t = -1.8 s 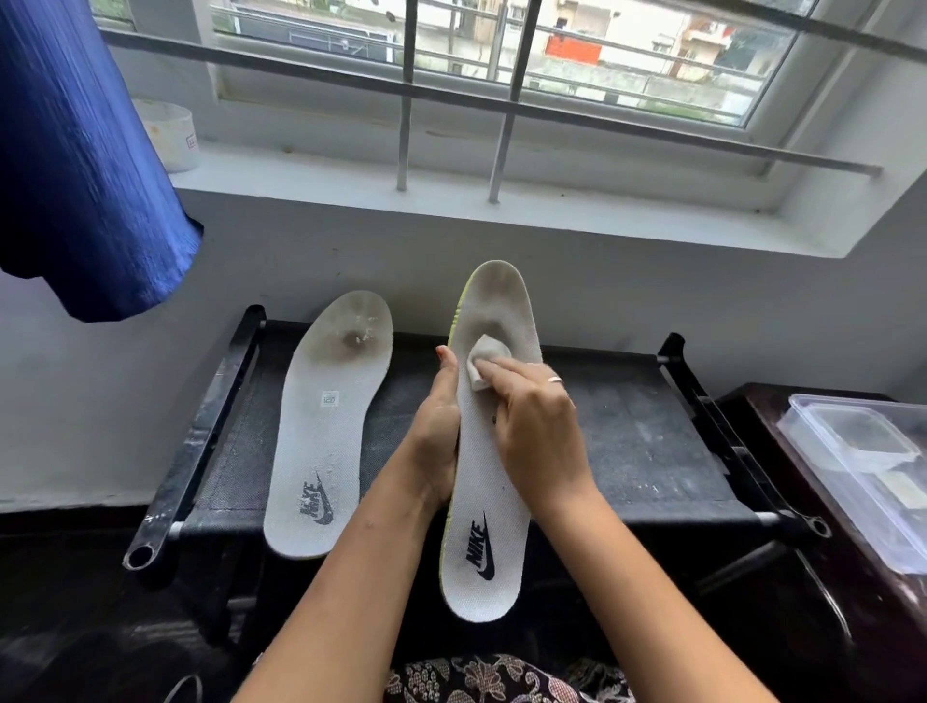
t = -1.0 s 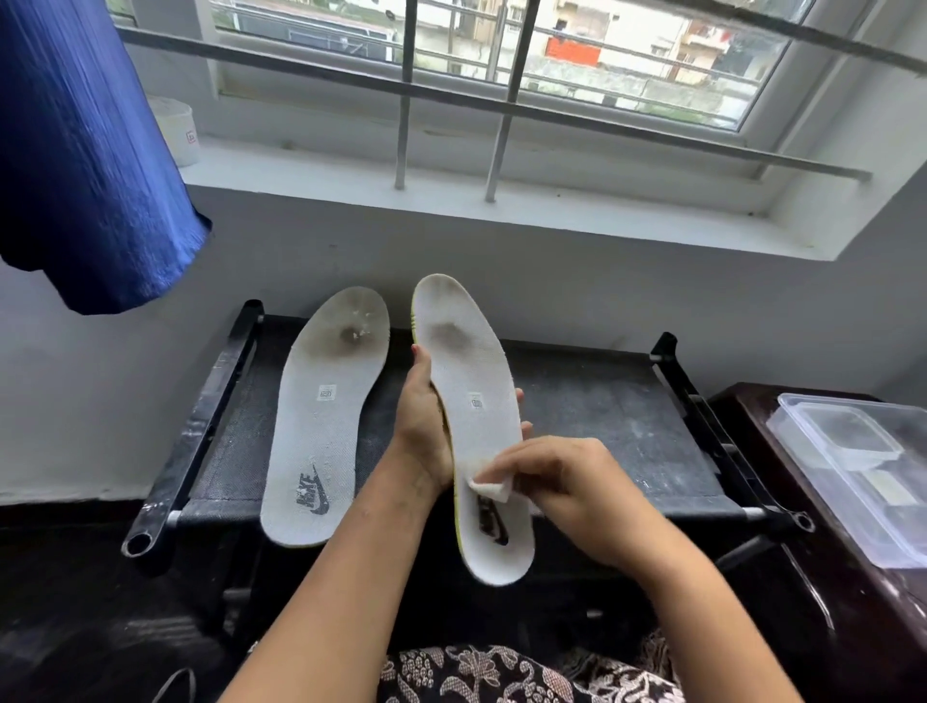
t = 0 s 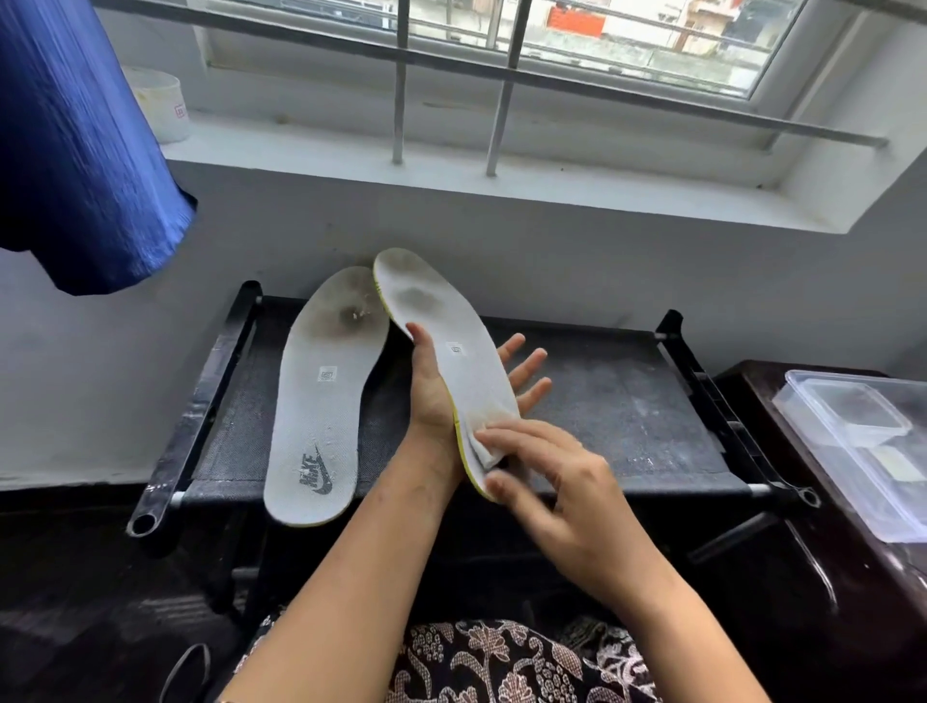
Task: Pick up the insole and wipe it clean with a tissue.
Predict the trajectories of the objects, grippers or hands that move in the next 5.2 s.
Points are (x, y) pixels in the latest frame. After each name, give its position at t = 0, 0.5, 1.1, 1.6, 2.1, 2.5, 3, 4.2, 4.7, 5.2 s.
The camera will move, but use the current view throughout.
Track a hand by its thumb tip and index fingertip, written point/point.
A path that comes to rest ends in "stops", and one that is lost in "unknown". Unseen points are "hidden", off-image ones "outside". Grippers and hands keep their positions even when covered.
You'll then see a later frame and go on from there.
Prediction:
white Nike insole: (461, 367) (491, 338) (513, 323) (488, 316) (474, 312) (499, 360) (512, 394) (512, 468) (505, 461) (501, 458)
white tissue: (487, 449) (498, 432) (543, 363) (524, 377) (485, 466) (585, 389) (526, 409) (545, 347) (533, 353) (519, 349)
left hand: (418, 320)/(518, 335) (460, 327)/(532, 337) (488, 324)/(560, 358) (463, 312)/(528, 347) (448, 318)/(513, 341) (483, 350)/(531, 369) (512, 406)/(529, 398) (523, 418)/(541, 385) (517, 412)/(534, 378) (512, 407)/(532, 371)
right hand: (488, 475)/(474, 437) (488, 470)/(484, 419) (553, 397)/(533, 366) (534, 401)/(518, 374) (487, 471)/(469, 452) (593, 398)/(586, 371) (542, 417)/(522, 402) (555, 366)/(535, 349) (547, 383)/(528, 354) (526, 372)/(509, 350)

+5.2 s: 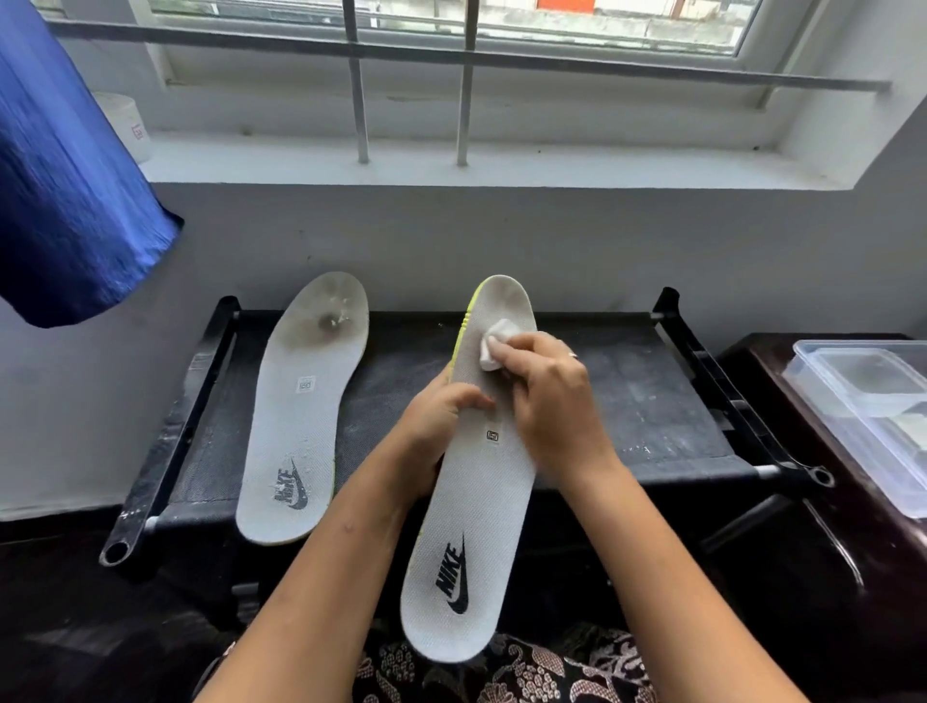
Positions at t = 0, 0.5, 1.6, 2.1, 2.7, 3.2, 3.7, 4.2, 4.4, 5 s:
white Nike insole: (485, 458) (514, 482) (380, 370) stops
white Nike insole: (300, 406) (300, 406) (300, 406) (305, 403) (500, 419) (511, 454) (498, 471) (528, 479) (527, 479) (520, 484)
white tissue: (497, 344) (582, 369) (509, 370) (487, 381) (539, 380) (539, 426) (451, 357) (491, 308) (554, 273) (471, 308)
left hand: (493, 404)/(512, 365) (492, 397)/(482, 371) (399, 357)/(370, 311) (265, 377)/(273, 367) (459, 396)/(444, 355) (416, 329)/(512, 343) (418, 333)/(516, 340) (457, 342)/(545, 342) (455, 340)/(553, 351) (462, 339)/(538, 339)
right hand: (504, 366)/(488, 344) (591, 377)/(580, 358) (497, 389)/(494, 370) (484, 392)/(480, 378) (538, 377)/(520, 372) (541, 427)/(520, 427) (472, 371)/(446, 357) (518, 331)/(487, 321) (573, 279)/(565, 275) (479, 342)/(455, 325)

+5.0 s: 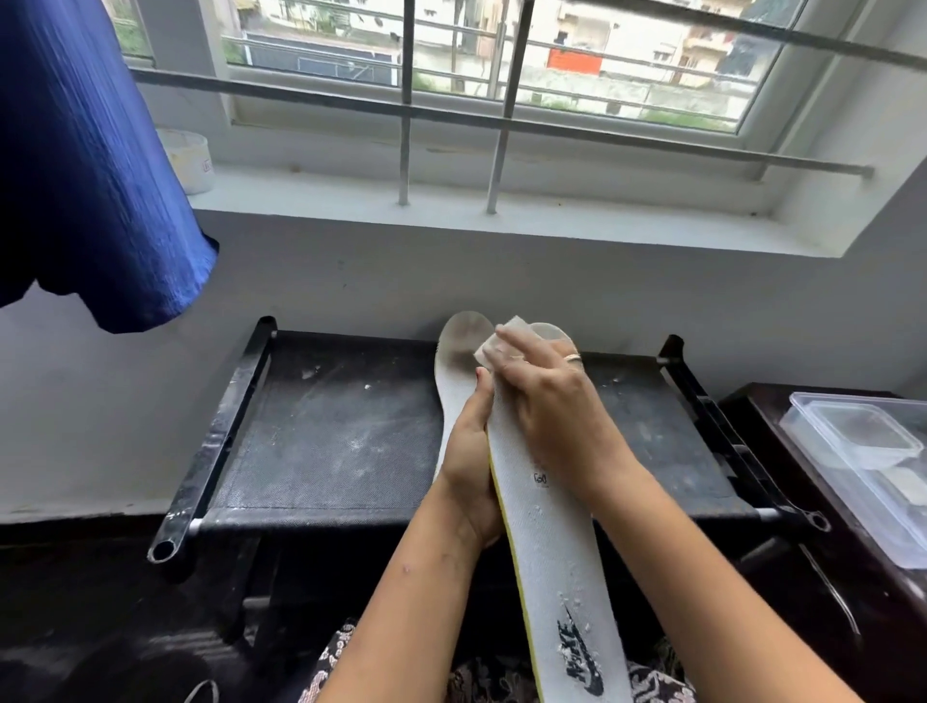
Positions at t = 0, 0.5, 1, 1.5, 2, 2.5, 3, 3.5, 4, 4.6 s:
white Nike insole: (547, 507) (525, 506) (529, 504) (537, 502) (517, 494) (515, 482) (521, 470) (531, 471) (544, 478) (535, 475)
white tissue: (501, 344) (485, 377) (494, 379) (539, 337) (538, 354) (512, 390) (527, 408) (511, 432) (538, 403) (575, 375)
left hand: (492, 371)/(560, 376) (478, 376)/(557, 389) (483, 376)/(557, 389) (505, 383)/(567, 392) (482, 370)/(548, 375) (479, 381)/(540, 381) (473, 377)/(536, 378) (482, 368)/(563, 403) (492, 375)/(578, 407) (484, 369)/(559, 387)
right hand: (508, 374)/(485, 358) (503, 404)/(471, 391) (505, 399)/(481, 361) (556, 334)/(542, 335) (539, 344)/(532, 362) (529, 392)/(507, 383) (551, 417)/(524, 403) (525, 437)/(505, 424) (538, 414)/(532, 400) (590, 375)/(584, 372)

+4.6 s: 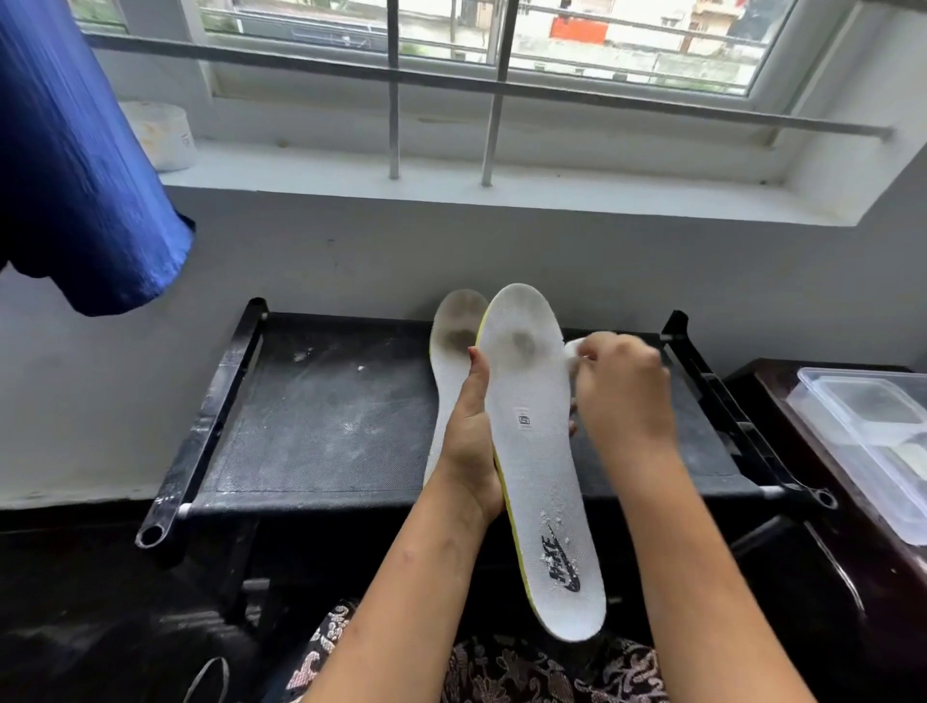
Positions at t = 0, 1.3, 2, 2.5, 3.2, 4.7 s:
white Nike insole: (532, 455) (512, 443) (523, 449) (554, 418) (544, 372) (488, 364)
white tissue: (574, 352) (543, 328) (510, 414) (561, 356) (553, 373) (495, 417)
left hand: (479, 347)/(557, 365) (441, 337)/(532, 354) (453, 342)/(547, 362) (520, 366)/(580, 372) (526, 373)/(572, 368) (456, 351)/(516, 358)
right hand: (589, 352)/(583, 349) (555, 337)/(543, 318) (541, 417)/(513, 410) (561, 358)/(561, 357) (574, 386)/(551, 357) (502, 415)/(486, 400)

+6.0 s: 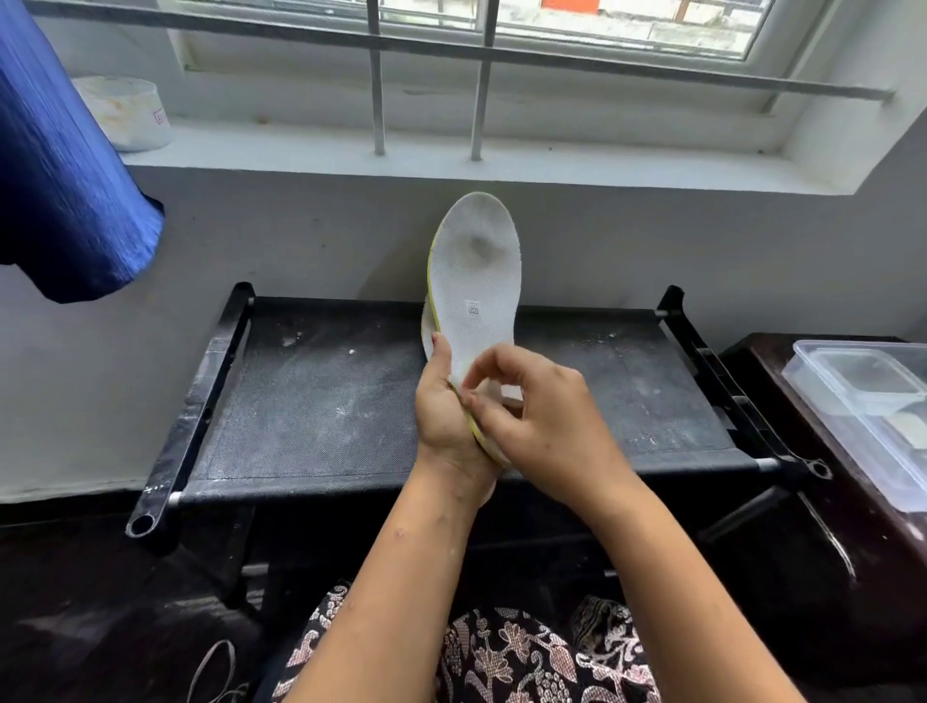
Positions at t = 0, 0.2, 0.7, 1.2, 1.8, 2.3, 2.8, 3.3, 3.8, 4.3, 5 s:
white Nike insole: (475, 330) (465, 339) (503, 337) (460, 335) (469, 321) (460, 350) (492, 337) (470, 409) (476, 409) (485, 408) (486, 412)
white tissue: (500, 394) (493, 427) (515, 297) (466, 431) (451, 384) (479, 436) (530, 271) (469, 358) (470, 321) (502, 237) (507, 264)
left hand: (444, 335)/(513, 340) (428, 331)/(492, 326) (475, 333)/(528, 310) (430, 326)/(493, 315) (438, 325)/(501, 320) (444, 336)/(452, 302) (468, 333)/(484, 294) (452, 341)/(497, 327) (457, 338)/(496, 315) (472, 351)/(510, 325) (468, 346)/(515, 331)
right hand: (473, 393)/(464, 385) (487, 434)/(451, 415) (524, 293)/(508, 289) (489, 440)/(451, 436) (473, 390)/(434, 368) (509, 441)/(463, 437) (528, 271)/(516, 266) (498, 366)/(459, 357) (476, 321)/(460, 313) (513, 241)/(500, 227) (526, 266)/(506, 254)

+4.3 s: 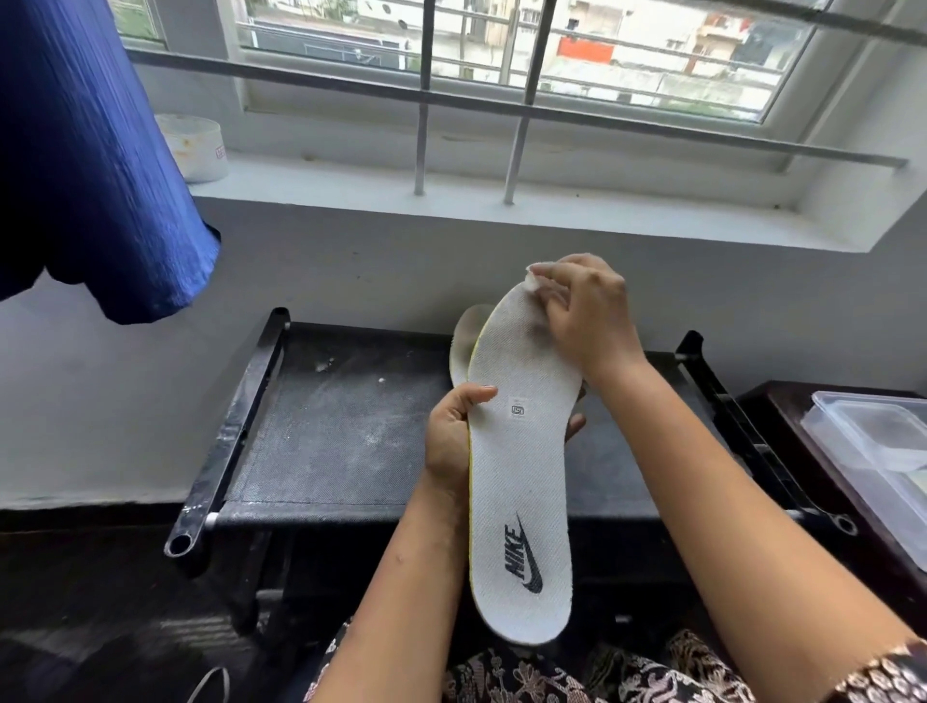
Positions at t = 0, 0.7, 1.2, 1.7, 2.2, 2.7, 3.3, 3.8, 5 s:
white Nike insole: (519, 446) (521, 451) (469, 426) (452, 368) (470, 350) (475, 346) (457, 370) (356, 430) (367, 409)
white tissue: (535, 280) (538, 305) (472, 483) (468, 452) (590, 443) (497, 414) (554, 520) (582, 465) (731, 477)
left hand: (507, 389)/(547, 367) (504, 385)/(553, 373) (437, 373)/(489, 355) (440, 351)/(491, 343) (456, 353)/(512, 344) (459, 362)/(514, 353) (448, 382)/(491, 379) (358, 428)/(339, 403) (488, 399)/(478, 348)
right hand: (546, 284)/(533, 270) (556, 308)/(537, 295) (467, 515)/(454, 470) (481, 486)/(462, 443) (590, 469)/(579, 442) (513, 438)/(494, 417) (565, 520)/(533, 509) (589, 468)/(578, 439) (728, 471)/(720, 467)

